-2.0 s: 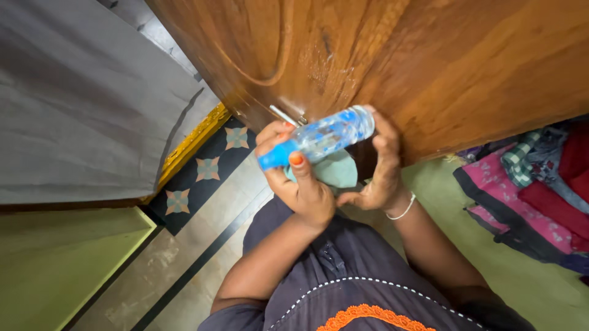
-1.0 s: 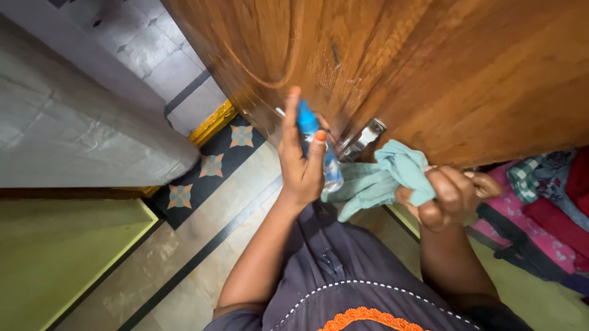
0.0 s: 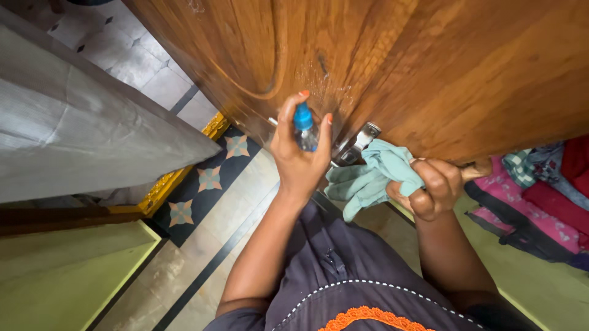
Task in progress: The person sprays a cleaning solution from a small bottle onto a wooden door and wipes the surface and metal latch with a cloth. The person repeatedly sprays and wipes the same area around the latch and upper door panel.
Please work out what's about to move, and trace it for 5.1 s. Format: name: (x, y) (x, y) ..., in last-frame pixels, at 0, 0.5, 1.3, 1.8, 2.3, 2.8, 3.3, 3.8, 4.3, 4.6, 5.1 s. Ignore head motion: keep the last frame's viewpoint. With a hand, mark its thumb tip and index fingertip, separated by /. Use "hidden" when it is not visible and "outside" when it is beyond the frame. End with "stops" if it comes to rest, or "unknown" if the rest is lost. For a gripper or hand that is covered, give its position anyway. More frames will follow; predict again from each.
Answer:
small clear spray bottle with blue cap: (306, 131) (312, 114) (307, 113) (319, 118) (327, 127) (321, 147) (330, 190) (328, 177) (393, 176) (401, 187) (400, 177)
mint green cloth: (377, 176) (379, 173) (377, 174) (377, 174) (379, 173) (374, 170) (344, 142) (307, 130) (298, 108) (299, 97) (317, 102)
left hand: (327, 117)/(300, 94) (326, 104)/(305, 85) (326, 99)/(299, 85) (335, 106)/(311, 92) (342, 118)/(324, 104) (340, 141)/(307, 104) (349, 185)/(347, 154) (318, 189)/(317, 144) (303, 122)/(297, 119) (315, 96)/(292, 73) (340, 101)/(341, 77)
right hand: (403, 171)/(415, 185) (407, 172)/(414, 184) (404, 175)/(416, 187) (402, 178)/(414, 185) (403, 170)/(415, 185) (392, 162)/(405, 179) (364, 148)/(375, 159) (337, 200)/(338, 151) (389, 185)/(417, 167) (397, 196)/(415, 197) (381, 181)/(411, 189)

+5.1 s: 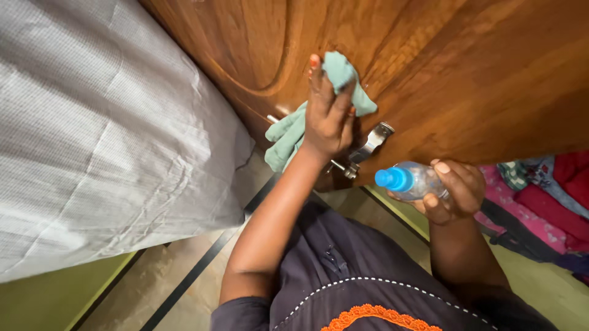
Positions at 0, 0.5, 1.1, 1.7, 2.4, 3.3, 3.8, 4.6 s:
mint green cloth: (327, 101) (317, 126) (299, 106) (302, 109) (330, 94) (335, 106) (344, 101) (343, 103)
left hand: (349, 101)/(353, 76) (340, 127)/(350, 115) (310, 107)/(305, 83) (326, 113)/(328, 98) (329, 97)/(315, 79) (350, 96)/(344, 90) (352, 89)/(344, 81) (345, 103)/(343, 82)
right hand: (392, 185)/(427, 195) (389, 181)/(423, 195) (388, 182)/(421, 193) (390, 183)/(418, 195) (392, 185)/(421, 194) (415, 182)/(415, 195) (416, 192)/(415, 196) (395, 184)/(417, 192)

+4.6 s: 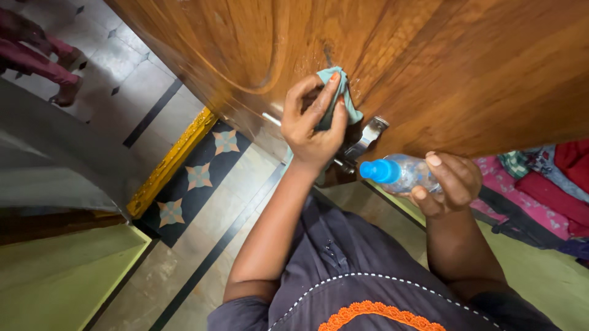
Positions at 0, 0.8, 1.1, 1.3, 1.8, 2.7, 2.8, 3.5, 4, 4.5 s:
mint green cloth: (335, 99) (341, 102) (344, 100) (350, 94) (339, 115) (330, 92) (326, 89) (290, 103) (291, 108) (297, 93)
left hand: (337, 99)/(334, 78) (335, 95)/(339, 78) (343, 90)/(343, 73) (352, 80)/(350, 63) (353, 115)/(357, 103) (322, 68)/(324, 54) (315, 65)/(310, 51) (279, 87)/(275, 67) (286, 95)/(276, 72) (290, 74)/(279, 41)
right hand: (392, 180)/(414, 188) (393, 177)/(411, 187) (387, 177)/(412, 187) (388, 176)/(413, 186) (407, 167)/(415, 189) (391, 175)/(415, 184) (390, 174)/(414, 186) (394, 182)/(413, 187) (394, 179)/(414, 187) (411, 163)/(412, 187)

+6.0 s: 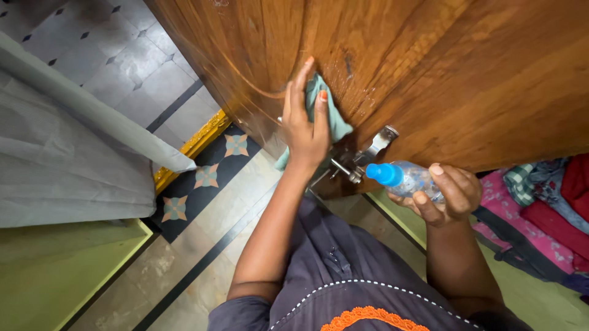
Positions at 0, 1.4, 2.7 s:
small clear spray bottle with blue cap: (406, 180) (402, 169) (412, 183)
mint green cloth: (322, 112) (342, 126) (450, 65)
left hand: (320, 91)/(308, 60) outside (519, 26)/(530, 21)
right hand: (395, 186)/(417, 187) (389, 178)/(414, 179) (392, 189)/(441, 214)

